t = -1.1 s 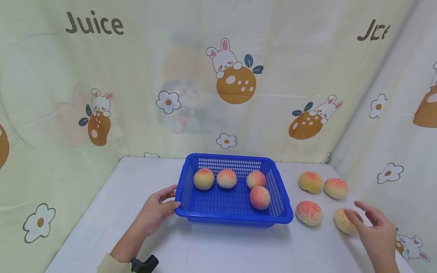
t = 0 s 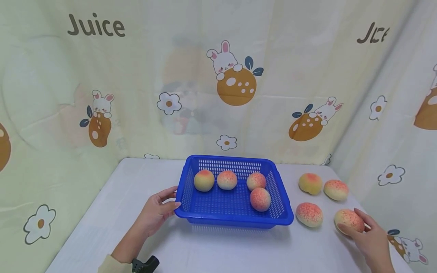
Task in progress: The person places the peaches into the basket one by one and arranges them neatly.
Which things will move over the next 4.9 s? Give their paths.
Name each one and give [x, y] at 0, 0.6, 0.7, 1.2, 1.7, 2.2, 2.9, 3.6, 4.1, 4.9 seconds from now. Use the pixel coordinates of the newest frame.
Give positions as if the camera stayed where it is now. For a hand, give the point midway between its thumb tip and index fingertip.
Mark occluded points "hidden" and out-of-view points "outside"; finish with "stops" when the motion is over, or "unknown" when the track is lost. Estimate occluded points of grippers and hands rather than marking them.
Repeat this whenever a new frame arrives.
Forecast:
pale peach with red speckles: [349, 222] [347, 222] [347, 222] [346, 216] [339, 206] [328, 200] [306, 193] [280, 189] [266, 189] [244, 190]
right hand: [351, 212] [349, 212] [349, 211] [348, 204] [342, 196] [331, 192] [310, 187] [284, 183] [272, 183] [249, 184]

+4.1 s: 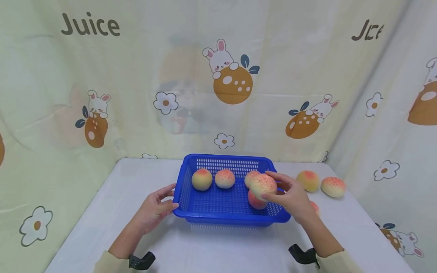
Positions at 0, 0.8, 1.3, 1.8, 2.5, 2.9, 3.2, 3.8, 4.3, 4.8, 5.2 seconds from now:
pale peach with red speckles: [263, 187] [241, 188] [234, 191] [230, 192] stops
right hand: [269, 181] [247, 182] [239, 184] [235, 187] [233, 188] stops

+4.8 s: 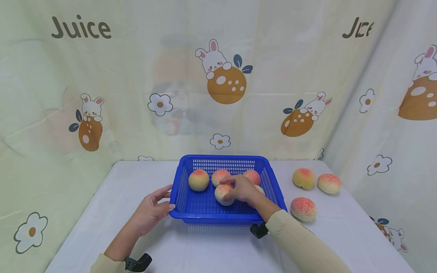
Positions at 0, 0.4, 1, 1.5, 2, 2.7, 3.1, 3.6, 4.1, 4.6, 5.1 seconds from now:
right hand: [228, 189] [228, 190] [227, 189] [227, 189] [229, 188] [240, 183] [251, 181] [272, 178] [296, 183] [309, 190] [314, 191]

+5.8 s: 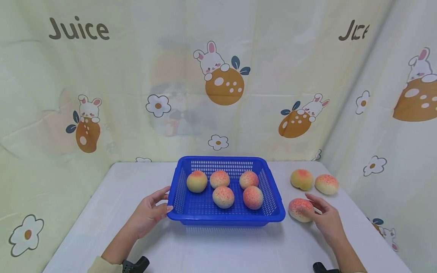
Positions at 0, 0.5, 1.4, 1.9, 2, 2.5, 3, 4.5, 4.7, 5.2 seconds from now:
peach with a speckled red top: [301, 210] [301, 210] [301, 210] [304, 208] [304, 208] [304, 206] [304, 204] [279, 195] [275, 193] [268, 193]
right hand: [307, 197] [305, 200] [305, 201] [306, 200] [307, 200] [307, 197] [308, 195] [283, 187] [280, 186] [274, 185]

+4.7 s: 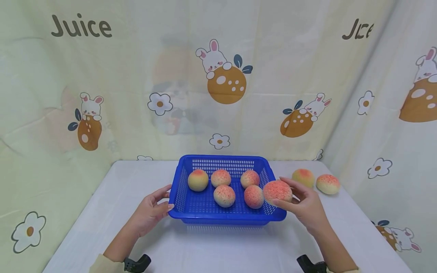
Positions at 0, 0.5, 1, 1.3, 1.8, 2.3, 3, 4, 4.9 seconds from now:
peach with a speckled red top: [277, 193] [270, 192] [262, 190] [258, 190] [251, 188] [241, 186] [228, 186] [210, 188] [198, 191]
right hand: [282, 186] [276, 185] [268, 183] [263, 183] [256, 181] [246, 180] [234, 180] [215, 182] [204, 185]

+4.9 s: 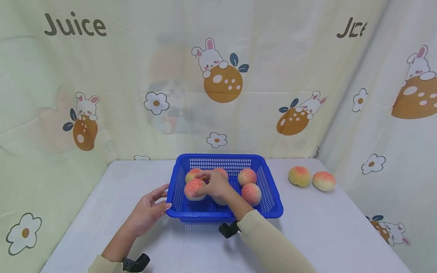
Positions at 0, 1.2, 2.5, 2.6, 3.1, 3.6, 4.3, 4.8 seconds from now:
right hand: [202, 184] [197, 188] [197, 189] [197, 189] [198, 188] [202, 185] [222, 181] [239, 180]

